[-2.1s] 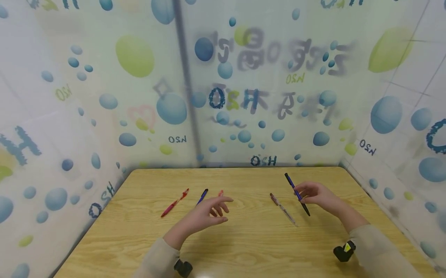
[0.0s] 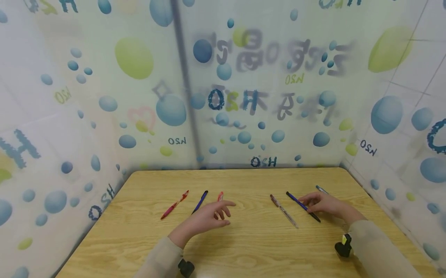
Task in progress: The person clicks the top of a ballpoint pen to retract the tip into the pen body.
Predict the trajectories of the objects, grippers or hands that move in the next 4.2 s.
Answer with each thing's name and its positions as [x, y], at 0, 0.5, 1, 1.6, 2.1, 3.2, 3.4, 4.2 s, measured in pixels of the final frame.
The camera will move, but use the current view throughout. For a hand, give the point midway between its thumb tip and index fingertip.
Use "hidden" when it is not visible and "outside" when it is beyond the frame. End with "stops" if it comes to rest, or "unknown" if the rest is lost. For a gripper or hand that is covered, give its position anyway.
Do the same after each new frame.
clear pen with light blue top: [327, 194] [327, 194] [327, 194] [330, 198] [329, 198] [327, 202] [326, 204] [293, 202]
left hand: [230, 214] [236, 211] [244, 210] [245, 213] [250, 213] [259, 219] [259, 217] [258, 209]
right hand: [299, 205] [310, 197] [321, 196] [327, 201] [326, 204] [324, 204] [323, 203] [294, 200]

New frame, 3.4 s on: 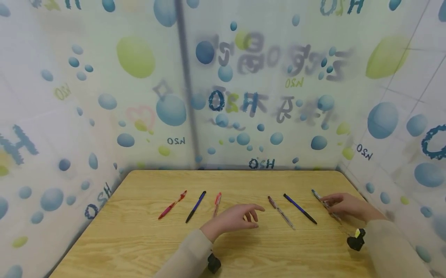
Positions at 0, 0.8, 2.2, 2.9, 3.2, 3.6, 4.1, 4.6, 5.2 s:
clear pen with light blue top: [327, 205] [296, 202] [260, 201] [255, 200] stops
left hand: [258, 218] [257, 210] [252, 182] [251, 180] stops
right hand: [320, 205] [292, 202] [254, 203] [249, 197] [249, 197] [247, 196] [246, 196] [246, 196] [248, 199]

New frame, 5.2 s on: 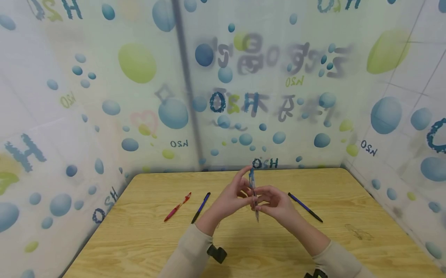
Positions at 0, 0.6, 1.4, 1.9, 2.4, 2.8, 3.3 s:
clear pen with light blue top: [255, 195] [271, 196] [303, 196] [317, 194] [321, 198] [321, 202] [325, 201]
left hand: [251, 181] [247, 189] [225, 198] [212, 203] [205, 206] [203, 207] [201, 207]
right hand: [251, 199] [268, 201] [299, 198] [313, 197] [319, 201] [323, 203] [326, 203]

